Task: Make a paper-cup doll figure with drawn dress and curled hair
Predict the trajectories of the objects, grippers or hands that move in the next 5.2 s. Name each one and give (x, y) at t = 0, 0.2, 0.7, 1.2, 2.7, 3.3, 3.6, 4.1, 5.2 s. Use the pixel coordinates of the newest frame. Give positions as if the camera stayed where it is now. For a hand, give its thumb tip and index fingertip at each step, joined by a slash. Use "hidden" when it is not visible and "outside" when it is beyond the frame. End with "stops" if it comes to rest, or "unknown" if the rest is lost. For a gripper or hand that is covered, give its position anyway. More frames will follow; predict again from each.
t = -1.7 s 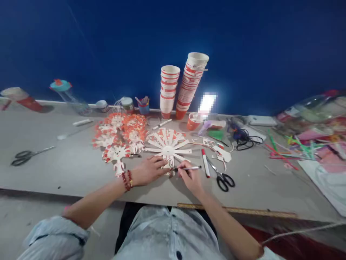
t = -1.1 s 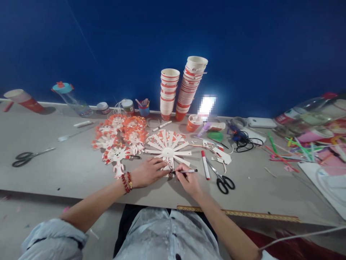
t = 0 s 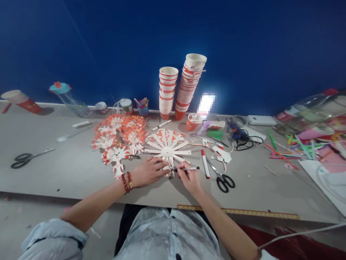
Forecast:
black and white pen: (188, 168) (188, 168) (190, 169) (193, 173) (176, 170) (179, 183) (180, 183) stops
small paper doll body template: (171, 166) (171, 166) (171, 167) (170, 167) (168, 167) (167, 176) stops
left hand: (163, 176)/(170, 171) (162, 176)/(171, 171) (163, 176)/(170, 171) (162, 177)/(171, 170) (160, 180)/(165, 174) (163, 175)/(163, 174) (163, 173)/(163, 175) (163, 176)/(165, 171) (164, 177)/(164, 171)
right hand: (179, 169)/(178, 172) (180, 169)/(178, 172) (181, 167)/(180, 171) (183, 169)/(180, 166) (173, 166)/(169, 158) (176, 181)/(171, 175) (176, 181)/(172, 174) stops

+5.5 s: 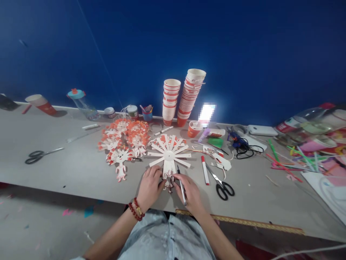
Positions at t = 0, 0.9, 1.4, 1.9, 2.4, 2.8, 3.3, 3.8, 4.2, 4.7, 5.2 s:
black and white pen: (182, 187) (179, 178) (195, 186) (200, 184) hidden hidden hidden hidden hidden hidden hidden
black-handled scissors: (221, 184) (221, 184) (221, 184) (221, 184) (222, 184) (224, 188) (198, 200) (189, 206) stops
left hand: (164, 179)/(164, 177) (164, 179)/(164, 177) (164, 183)/(162, 172) (172, 180)/(172, 182) (174, 178)/(173, 178) (174, 178)/(174, 179) (177, 183)/(184, 179) (176, 187)/(181, 187) stops
right hand: (176, 183)/(173, 176) (177, 177)/(172, 171) (183, 178)/(184, 174) (197, 178)/(190, 175) (225, 187)/(226, 182) (228, 194)/(229, 195) (201, 215)/(195, 208) (190, 218)/(191, 215) stops

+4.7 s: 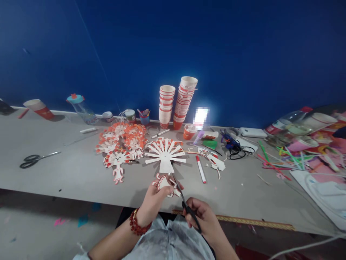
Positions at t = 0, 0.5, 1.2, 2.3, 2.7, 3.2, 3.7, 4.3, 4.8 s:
black-handled scissors: (185, 204) (186, 204) (222, 187) (216, 184) (216, 184) (216, 184) (216, 184) (216, 184) (213, 177)
small paper doll body template: (165, 184) (166, 184) (168, 184) (169, 188) (150, 173) (148, 176) (146, 172) stops
left hand: (173, 187)/(178, 186) (174, 187)/(178, 188) (173, 183)/(173, 186) (167, 185)/(166, 183) (149, 176)/(149, 171) (144, 177)/(145, 169) (160, 182)/(167, 176) (155, 177)/(162, 172) (156, 177)/(162, 172)
right hand: (184, 212)/(187, 215) (185, 213)/(188, 215) (224, 192)/(227, 194) (174, 180)/(178, 185) (177, 173)/(177, 177) (174, 179)/(167, 176) (174, 179)/(167, 176) (177, 172)/(173, 170) (212, 175)/(210, 174)

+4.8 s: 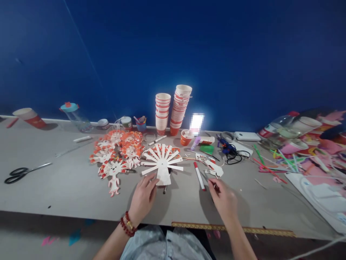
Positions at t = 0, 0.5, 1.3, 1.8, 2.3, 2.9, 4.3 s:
black and white pen: (165, 188) (165, 188) (169, 188) (190, 204) (174, 177) stops
black-handled scissors: (212, 184) (216, 192) stops
left hand: (154, 187)/(160, 181) (154, 185)/(160, 179) (157, 191)/(165, 187) (161, 193)/(168, 188) (164, 195)/(170, 187) stops
right hand: (210, 183)/(209, 182) (174, 177)/(168, 174) (171, 178)/(169, 177) (184, 193)/(178, 194) (164, 173)/(164, 171) (167, 173)/(167, 177) (165, 173)/(166, 177)

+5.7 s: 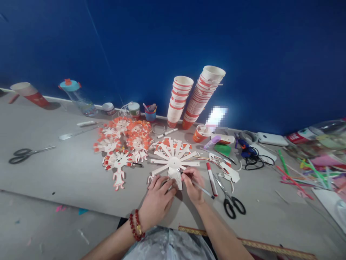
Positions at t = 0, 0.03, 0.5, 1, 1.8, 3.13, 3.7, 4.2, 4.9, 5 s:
black and white pen: (197, 185) (200, 187) (226, 215) (214, 212) (204, 247) (204, 247) (204, 247) (204, 247) (199, 195) (199, 192)
fan-shaped flattened paper cup: (174, 163) (174, 163) (176, 164) (176, 164) (175, 164) (183, 177) (183, 178) (178, 173) stops
left hand: (173, 196)/(179, 190) (172, 196)/(179, 190) (166, 193)/(174, 189) (166, 205)/(173, 204) (155, 185)/(159, 185) (181, 187)/(182, 177) (182, 189)/(183, 178) (174, 182)/(173, 169) (178, 178)/(179, 173) (178, 179)/(178, 171)
right hand: (184, 173)/(184, 174) (187, 173)/(186, 173) (208, 190)/(203, 186) (203, 191)/(195, 182) (185, 182)/(187, 184) (190, 196)/(187, 181) (190, 192)/(187, 180) (187, 185)/(181, 179) (196, 186)/(197, 182) (194, 188)/(194, 181)

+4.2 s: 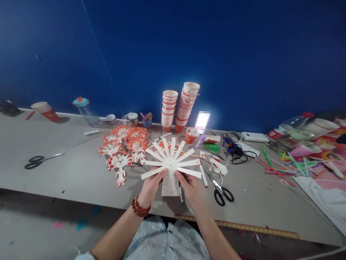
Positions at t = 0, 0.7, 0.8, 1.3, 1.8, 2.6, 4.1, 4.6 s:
black and white pen: (181, 196) (188, 181) (188, 180) (199, 179) (199, 179) hidden (188, 186) (187, 186)
left hand: (166, 169)/(166, 162) (170, 168)/(172, 166) (170, 169)/(171, 165) (171, 169)/(171, 165) (154, 177)/(152, 167) (161, 202)/(168, 198) (164, 202)/(172, 198) (164, 203)/(171, 198)
right hand: (176, 171)/(173, 169) (188, 177)/(189, 174) (186, 179)/(186, 174) (177, 174)/(176, 174) (178, 175)/(176, 176) (198, 177)/(193, 169) (176, 186)/(177, 189) (176, 187)/(176, 189)

